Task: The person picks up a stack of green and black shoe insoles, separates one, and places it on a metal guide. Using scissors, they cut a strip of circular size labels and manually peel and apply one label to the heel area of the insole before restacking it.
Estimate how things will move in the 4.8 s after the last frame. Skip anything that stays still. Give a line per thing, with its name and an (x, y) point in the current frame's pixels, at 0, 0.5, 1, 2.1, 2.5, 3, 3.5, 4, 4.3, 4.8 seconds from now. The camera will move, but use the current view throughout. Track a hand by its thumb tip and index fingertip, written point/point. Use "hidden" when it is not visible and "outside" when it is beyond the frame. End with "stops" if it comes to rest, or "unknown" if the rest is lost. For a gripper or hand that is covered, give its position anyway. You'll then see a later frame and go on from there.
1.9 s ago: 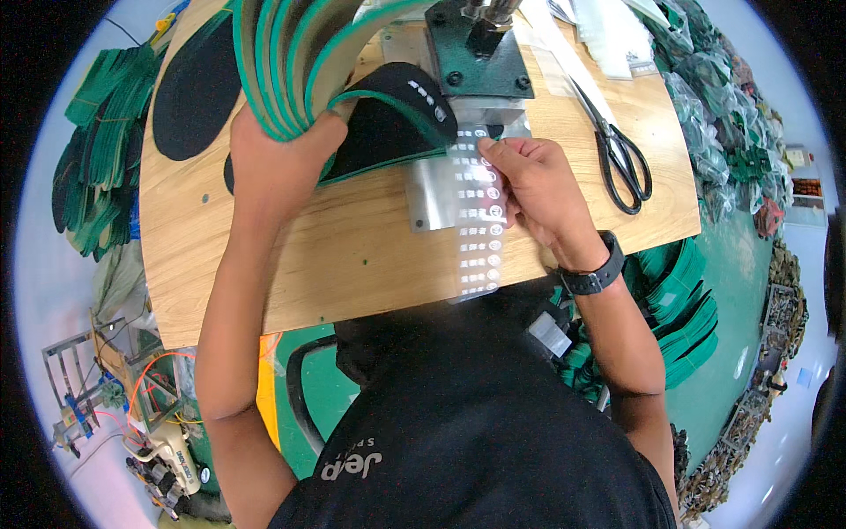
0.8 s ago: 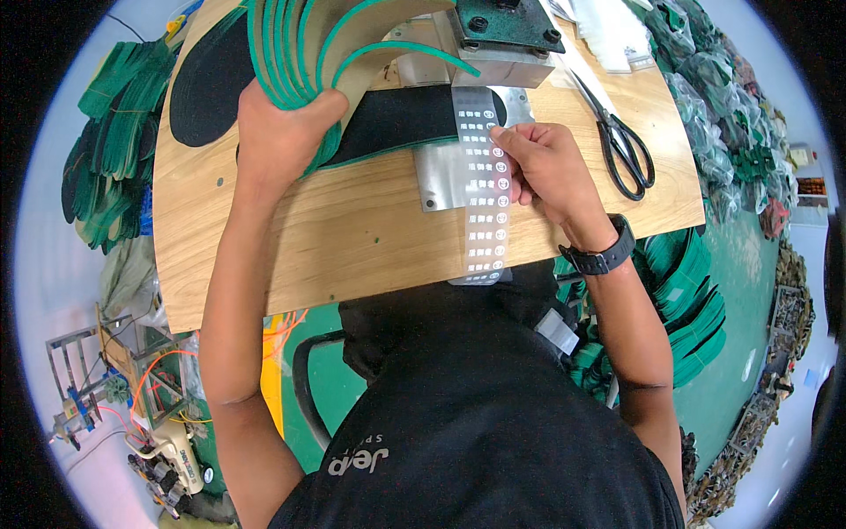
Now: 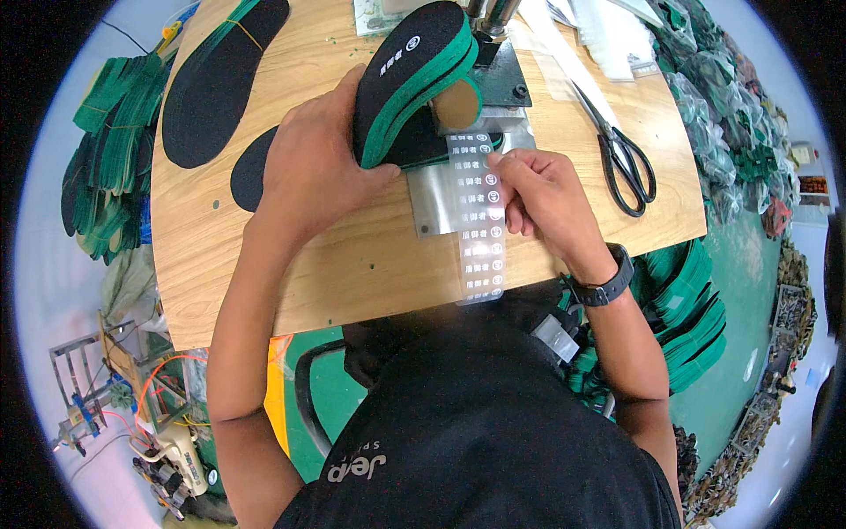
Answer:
stack of green and black insoles: (377, 119) (328, 116) (322, 118) (373, 121) (294, 109) (296, 118) (302, 118) (310, 121) (347, 131) (424, 127)
clear strip of white labels: (477, 214) (480, 206) (478, 204) (497, 216) (477, 201) (480, 204) (482, 215) (493, 209) (582, 157) (597, 170)
left hand: (380, 162)/(368, 67) (333, 121)/(318, 73) (313, 119)/(303, 101) (356, 152)/(347, 79) (294, 130)/(281, 110) (302, 118)/(288, 105) (304, 129)/(285, 110) (332, 154)/(304, 108) (291, 175)/(293, 83) (317, 230)/(308, 152)
right hand: (494, 156)/(499, 191) (491, 148)/(500, 180) (482, 149)/(496, 185) (525, 147)/(527, 177) (483, 152)/(493, 187) (481, 147)/(496, 182) (478, 152)/(493, 185) (498, 163)/(498, 178) (592, 61)/(588, 68) (347, 262)/(327, 204)

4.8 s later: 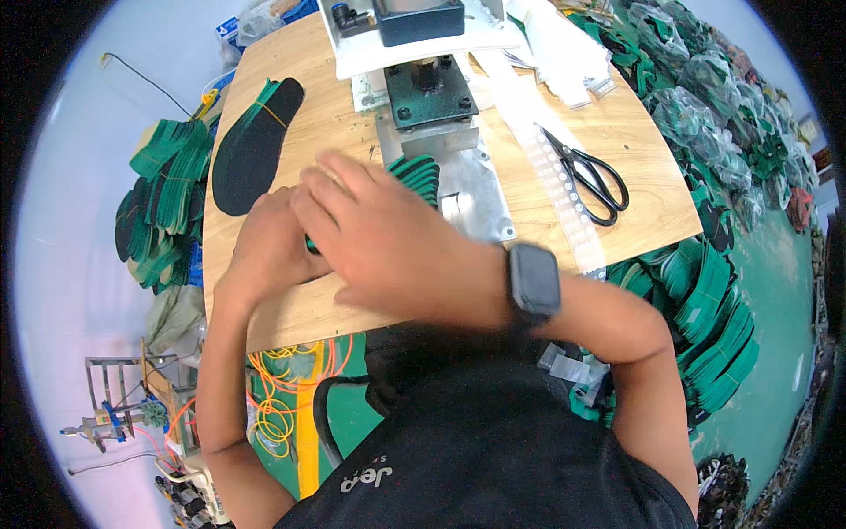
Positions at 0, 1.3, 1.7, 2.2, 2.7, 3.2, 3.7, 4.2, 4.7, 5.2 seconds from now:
stack of green and black insoles: (410, 179) (671, 150) (644, 162) stops
stack of green and black insoles: (254, 145) (261, 141) (213, 194) (308, 293) (312, 273) (341, 262) (366, 265) (388, 264) (389, 258) (375, 246)
yellow rubber band: (272, 114) (278, 113) (201, 168) (311, 369) (723, 290) (430, 212) (482, 212) (509, 214) (522, 223) (524, 192)
left hand: (330, 259)/(322, 201) (263, 119)/(236, 92) (209, 203)/(190, 187) (305, 371)/(288, 297) (300, 336)/(276, 274) (302, 303)/(284, 247) (332, 300)/(301, 253) (339, 307)/(302, 254) (337, 301)/(298, 241) (297, 258)/(290, 230)
right hand: (340, 270)/(322, 227) (683, 167)/(686, 155) (622, 150)/(635, 120) (361, 393)/(361, 374) (718, 440)/(762, 260) (402, 283)/(397, 238) (440, 277)/(423, 218) (468, 276)/(461, 209) (486, 268)/(465, 199) (472, 229)/(469, 189)

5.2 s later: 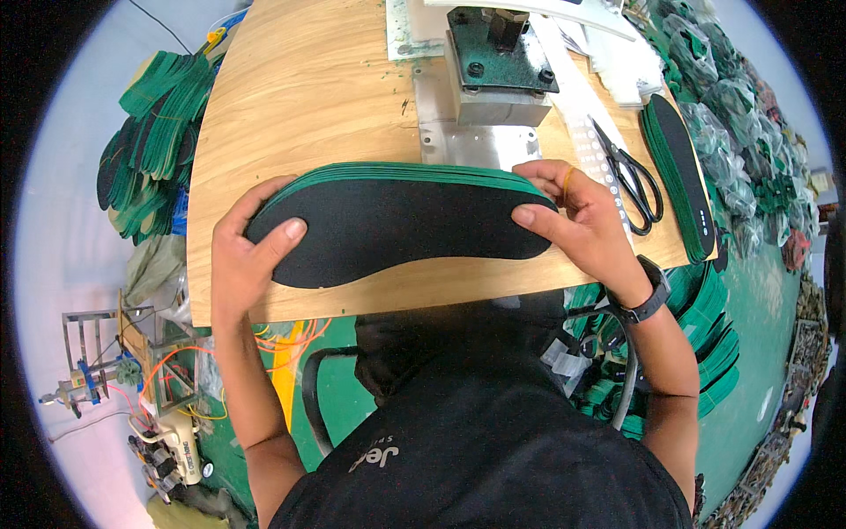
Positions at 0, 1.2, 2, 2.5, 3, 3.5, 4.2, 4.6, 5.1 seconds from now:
stack of green and black insoles: (399, 220) (403, 178) (400, 155) stops
clear strip of white labels: (594, 159) (594, 159) (594, 159) (612, 195) (528, 239) (539, 250) (529, 259) (531, 283) (523, 315)
black-handled scissors: (628, 176) (628, 176) (628, 176) (628, 176) (628, 176) (695, 221) (591, 319) (584, 315) (591, 338)
yellow rubber band: (567, 183) (556, 155) (646, 166) (650, 194) (676, 235) hidden hidden hidden hidden
left hand: (302, 225)/(294, 189) (326, 228)/(288, 130) (240, 194)/(218, 143) (517, 238)/(518, 235) (540, 229)/(545, 252) (538, 261)/(543, 265) (533, 244)/(538, 255) (543, 265)/(542, 270) (534, 289)/(526, 296)
right hand: (516, 216)/(515, 169) (504, 202)/(526, 131) (587, 180)/(620, 131) (617, 206)/(625, 200) (630, 250)/(655, 215) (667, 259)/(681, 223) (610, 378)/(575, 325) (610, 376)/(561, 331) (585, 370)/(579, 350)

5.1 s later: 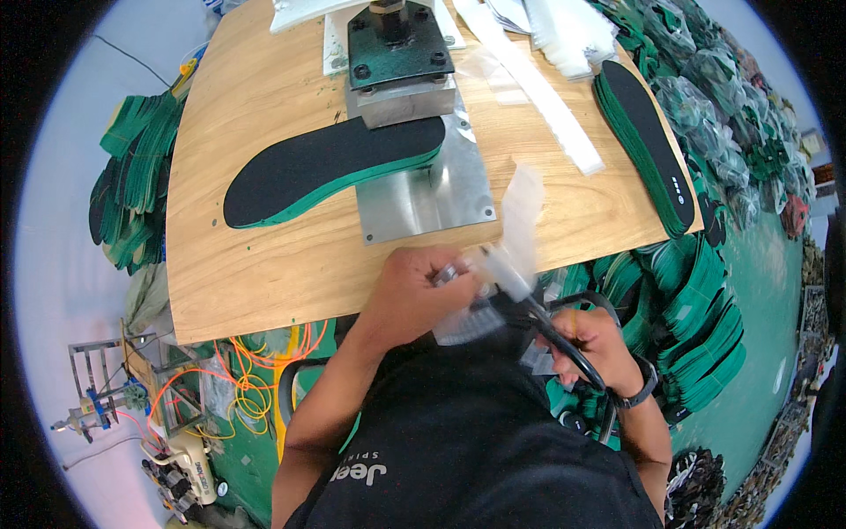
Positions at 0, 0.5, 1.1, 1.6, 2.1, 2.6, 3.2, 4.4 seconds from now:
stack of green and black insoles: (328, 167) (328, 167) (328, 167) (340, 156) (335, 154) (330, 154) (318, 150) (322, 151)
clear strip of white labels: (465, 311) (562, 305) (429, 253) (413, 188) (410, 187) (405, 195) (438, 211) (392, 199)
black-handled scissors: (553, 331) (598, 145) stops
yellow rubber band: hidden hidden (483, 257) (453, 158) hidden hidden hidden hidden
left hand: (475, 283)/(469, 290) (550, 324)/(550, 316) (421, 254)/(443, 228) (360, 183)/(346, 122) (358, 178)/(344, 123) (353, 174)/(345, 116) (299, 148)/(302, 142) (311, 150)/(323, 125)
right hand: (544, 366)/(543, 344) (609, 163)/(622, 149) (437, 278)/(435, 269) (426, 159)/(420, 178) (424, 152)/(415, 167) (422, 145)/(413, 166) (463, 166)/(453, 182) (416, 155)/(410, 173)

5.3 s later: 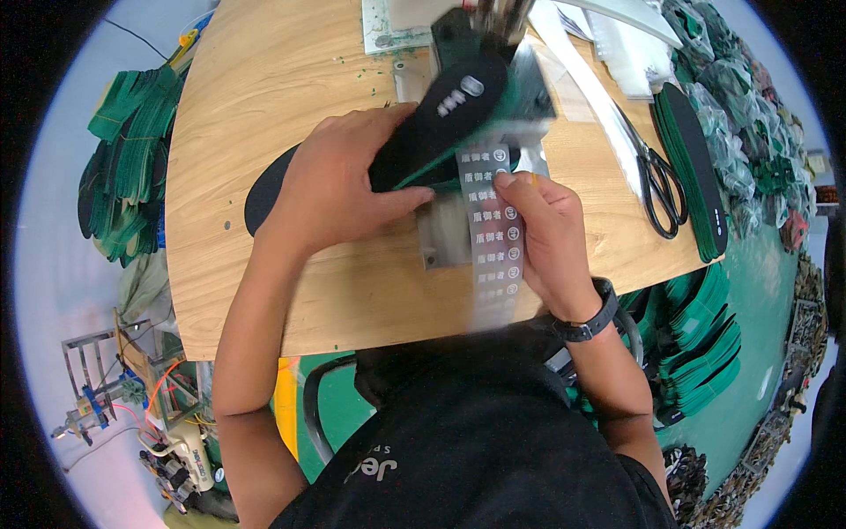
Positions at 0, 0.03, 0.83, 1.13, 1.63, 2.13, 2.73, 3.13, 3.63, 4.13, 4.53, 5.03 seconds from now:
stack of green and black insoles: (397, 156) (394, 149) (375, 161) (378, 158) (394, 149) (361, 166) (389, 161) (392, 153) (354, 166) (393, 157) (400, 152) (338, 162)
clear strip of white labels: (493, 231) (499, 234) (495, 230) (491, 241) (499, 234) (493, 235) (487, 244) (517, 243) (491, 235) (492, 246) (493, 244) (484, 239)
left hand: (406, 189)/(408, 98) (405, 182)/(403, 94) (382, 135)/(364, 68) (389, 156)/(372, 82) (400, 185)/(395, 103) (355, 123)/(359, 124) (411, 183)/(392, 115) (394, 180)/(386, 126) (341, 150)/(344, 136) (391, 187)/(390, 112) (403, 192)/(389, 105) (330, 149)/(332, 134)
right hand: (521, 175)/(504, 194) (534, 176)/(517, 193) (503, 178)/(496, 194) (501, 180)/(495, 202) (520, 175)/(508, 192) (500, 176)/(496, 198) (498, 171)/(491, 200) (538, 177)/(524, 192) (498, 184)/(492, 205) (497, 182)/(489, 206) (514, 185)/(501, 201) (495, 178)/(491, 207)

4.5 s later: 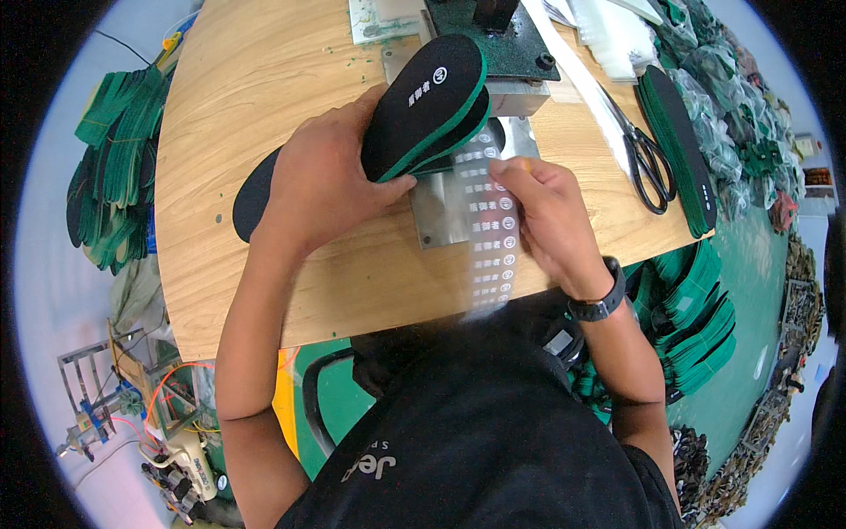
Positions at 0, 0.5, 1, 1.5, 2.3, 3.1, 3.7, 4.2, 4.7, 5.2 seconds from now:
stack of green and black insoles: (394, 135) (333, 145) (349, 136) (375, 136) (334, 141) (361, 135) (328, 136) (375, 131) (387, 125) (317, 141)
clear strip of white labels: (489, 222) (479, 218) (478, 227) (495, 229) (474, 223) (495, 227) (478, 225) (477, 236) (496, 230) (474, 230)
left hand: (398, 175)/(381, 90) (325, 133)/(326, 119) (353, 136)/(344, 105) (385, 167)/(370, 95) (329, 133)/(325, 125) (366, 150)/(356, 110) (328, 132)/(322, 114) (378, 160)/(358, 87) (385, 168)/(367, 84) (309, 134)/(302, 121)
right hand: (507, 164)/(495, 180) (488, 159)/(485, 187) (486, 154)/(485, 190) (516, 159)/(504, 178) (478, 158)/(486, 194) (523, 155)/(512, 178) (484, 157)/(490, 188) (481, 159)/(488, 191) (525, 153)/(517, 178) (478, 157)/(485, 192)

